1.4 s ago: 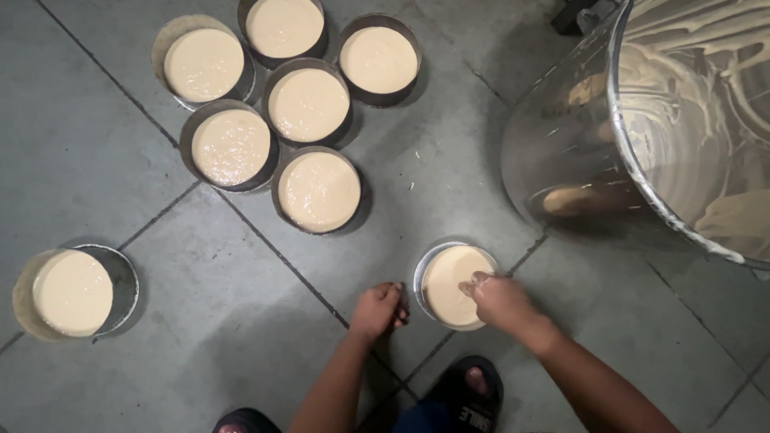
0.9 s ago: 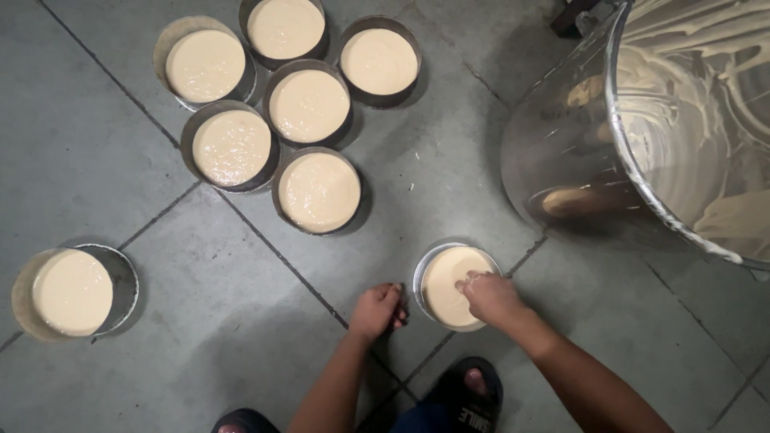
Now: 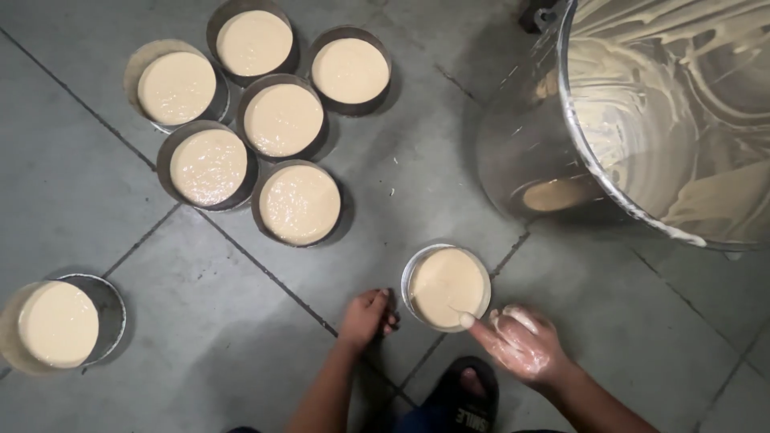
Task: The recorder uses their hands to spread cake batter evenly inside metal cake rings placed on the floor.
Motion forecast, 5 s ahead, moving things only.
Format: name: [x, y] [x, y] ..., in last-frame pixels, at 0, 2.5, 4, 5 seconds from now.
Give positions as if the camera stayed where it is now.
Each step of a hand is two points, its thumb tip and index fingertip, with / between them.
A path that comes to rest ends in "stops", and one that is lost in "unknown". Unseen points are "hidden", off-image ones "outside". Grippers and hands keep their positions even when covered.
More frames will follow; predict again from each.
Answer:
dark metal cake ring with batter: [298, 203] [324, 228] [427, 264] [425, 276]
left hand: [385, 291]/[392, 308] [303, 256]/[286, 239] [383, 264]/[378, 269] [391, 277]/[381, 281]

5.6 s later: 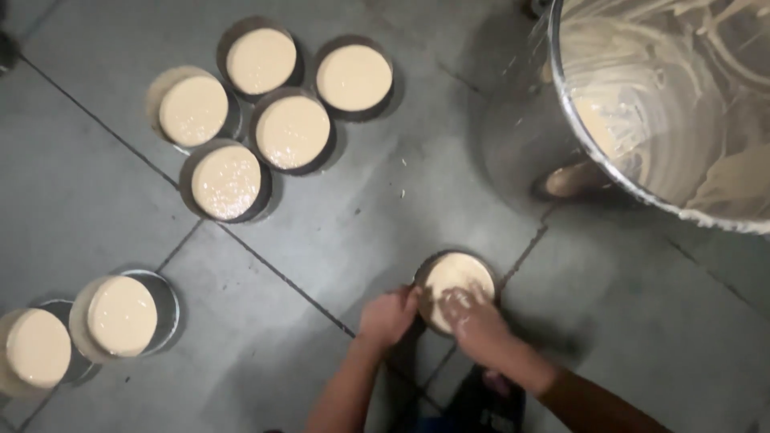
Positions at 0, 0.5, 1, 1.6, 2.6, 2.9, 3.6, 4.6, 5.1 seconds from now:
dark metal cake ring with batter: [456, 291] [448, 294] [444, 302] [451, 291] [454, 289] [447, 296] [447, 295] [451, 290] [457, 291]
left hand: [415, 295]/[411, 297] [431, 337]/[440, 352] [415, 317]/[411, 321] [414, 297]/[405, 302] [427, 316]/[433, 330] [415, 312]/[412, 314] [426, 314]/[420, 331] [419, 299]/[409, 302] [429, 304]/[421, 318]
right hand: [458, 320]/[446, 296] [443, 323]/[427, 297] [454, 309]/[443, 282] [444, 317]/[428, 292] [460, 317]/[446, 290] [460, 307]/[445, 280] [457, 303]/[442, 278] [444, 304]/[434, 280] [465, 308]/[448, 284]

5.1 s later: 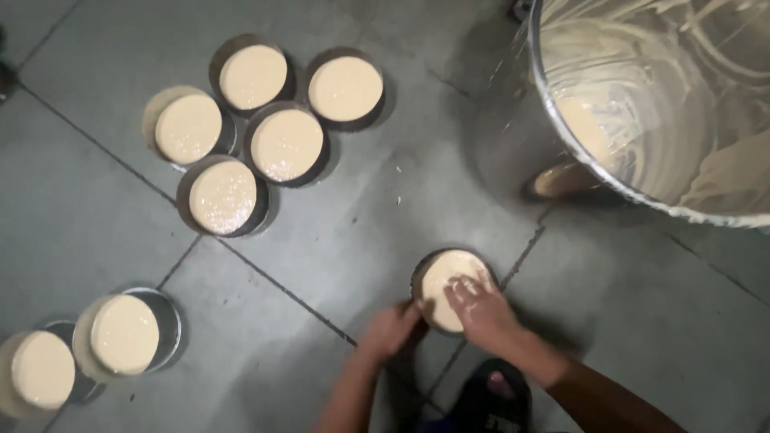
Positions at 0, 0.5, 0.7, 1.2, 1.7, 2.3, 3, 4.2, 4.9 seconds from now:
dark metal cake ring with batter: [454, 290] [450, 283] [449, 289] [446, 273] [441, 280] [447, 273] [458, 292] stops
left hand: [426, 304]/[418, 318] [431, 321]/[440, 340] [422, 303]/[421, 320] [430, 316]/[440, 335] [410, 294]/[403, 302] [412, 278]/[403, 284] [392, 286]/[402, 299] [392, 295]/[400, 309] [397, 300]/[406, 312]
right hand: [462, 307]/[445, 283] [447, 313]/[431, 291] [463, 302]/[448, 275] [450, 310]/[436, 284] [460, 295]/[449, 268] [452, 295]/[440, 270] [455, 300]/[443, 272] [472, 325]/[463, 298] [483, 269]/[485, 291]

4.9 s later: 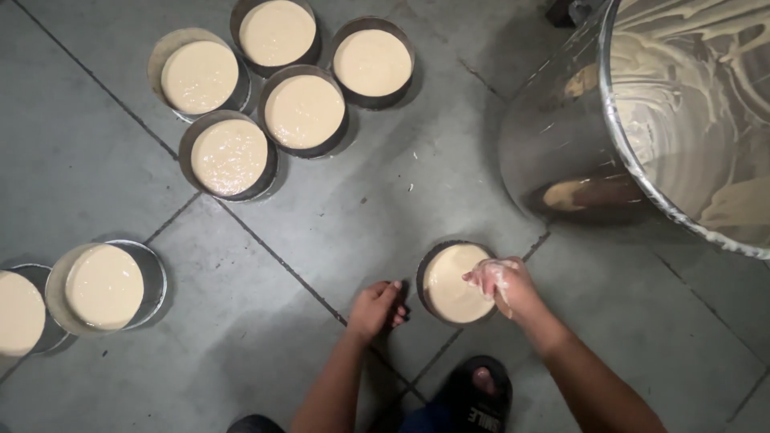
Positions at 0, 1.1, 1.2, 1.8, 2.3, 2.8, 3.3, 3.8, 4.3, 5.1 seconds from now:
dark metal cake ring with batter: [458, 281] [458, 281] [458, 281] [458, 281] [458, 281] [458, 281] [458, 281] [458, 281] [448, 266] [424, 262]
left hand: [397, 282]/[404, 296] [399, 285]/[404, 299] [398, 285]/[404, 299] [397, 284]/[403, 296] [397, 282]/[403, 296] [415, 276]/[413, 279] [674, 273]/[593, 161] [634, 264]/[562, 183] [412, 263]/[405, 252] [388, 248]/[398, 226]
right hand: [492, 265]/[490, 287] [481, 294]/[468, 291] [483, 295]/[469, 291] [492, 321]/[469, 303] [545, 291]/[543, 298] [755, 184]/[735, 203] [757, 216]/[714, 238] [700, 139]/[667, 143] [530, 278]/[533, 277] [435, 264]/[435, 265]

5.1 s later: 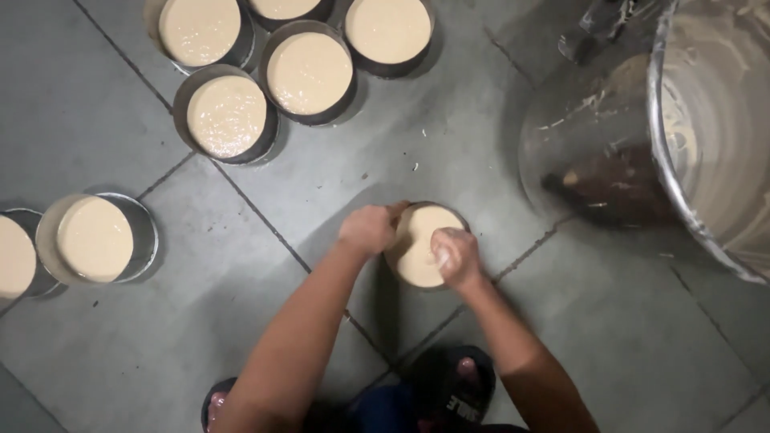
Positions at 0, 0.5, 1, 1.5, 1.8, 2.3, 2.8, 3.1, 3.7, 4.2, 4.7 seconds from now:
dark metal cake ring with batter: [427, 244] [433, 245] [433, 242] [433, 238] [435, 235] [437, 235] [442, 233] [446, 232] [446, 236] [432, 235] [432, 234]
left hand: [394, 224]/[407, 203] [399, 222]/[410, 202] [406, 219]/[412, 204] [396, 223]/[409, 199] [399, 224]/[409, 200] [399, 225]/[411, 200] [406, 222]/[411, 211] [411, 222]/[415, 212] [408, 223]/[412, 218] [405, 211]/[405, 206] [400, 204]/[401, 199]
right hand: [440, 247]/[439, 249] [441, 297]/[436, 268] [490, 242]/[457, 233] [515, 271]/[477, 246] [480, 237]/[449, 220] [445, 249]/[443, 220] [474, 306]/[457, 273] [482, 291]/[466, 277] [482, 288]/[499, 304] [479, 246]/[469, 236] [467, 281]/[447, 264]

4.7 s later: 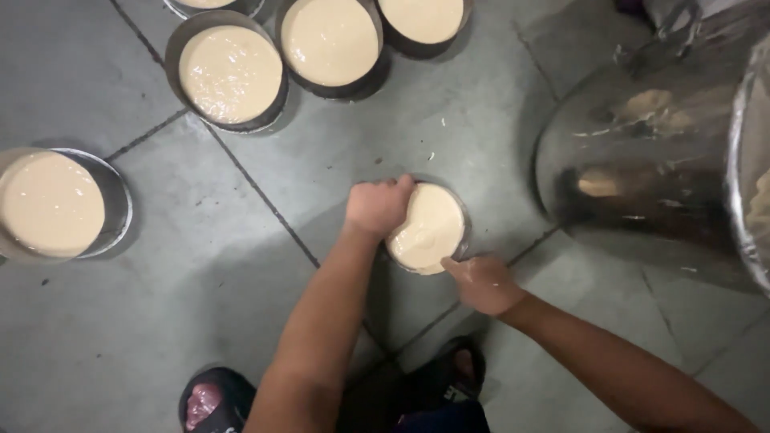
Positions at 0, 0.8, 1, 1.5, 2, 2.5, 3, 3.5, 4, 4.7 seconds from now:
dark metal cake ring with batter: [426, 227] [426, 223] [432, 226] [432, 232] [444, 235] [445, 227] [439, 236] stops
left hand: [401, 194]/[401, 189] [410, 265]/[384, 245] [401, 267]/[388, 253] [399, 232]/[385, 237] [413, 245]/[403, 260] [417, 263]/[414, 272] [406, 239]/[390, 247] [419, 256]/[406, 278] [420, 268]/[422, 287] [413, 259]/[410, 269]
right hand: [460, 277]/[441, 259] [444, 232]/[439, 240] [433, 223]/[441, 218] [450, 244]/[439, 220] [464, 251]/[450, 226] [447, 259]/[432, 233] [444, 249]/[430, 223] [458, 249]/[448, 224] [456, 254]/[447, 227] [466, 254]/[455, 227]

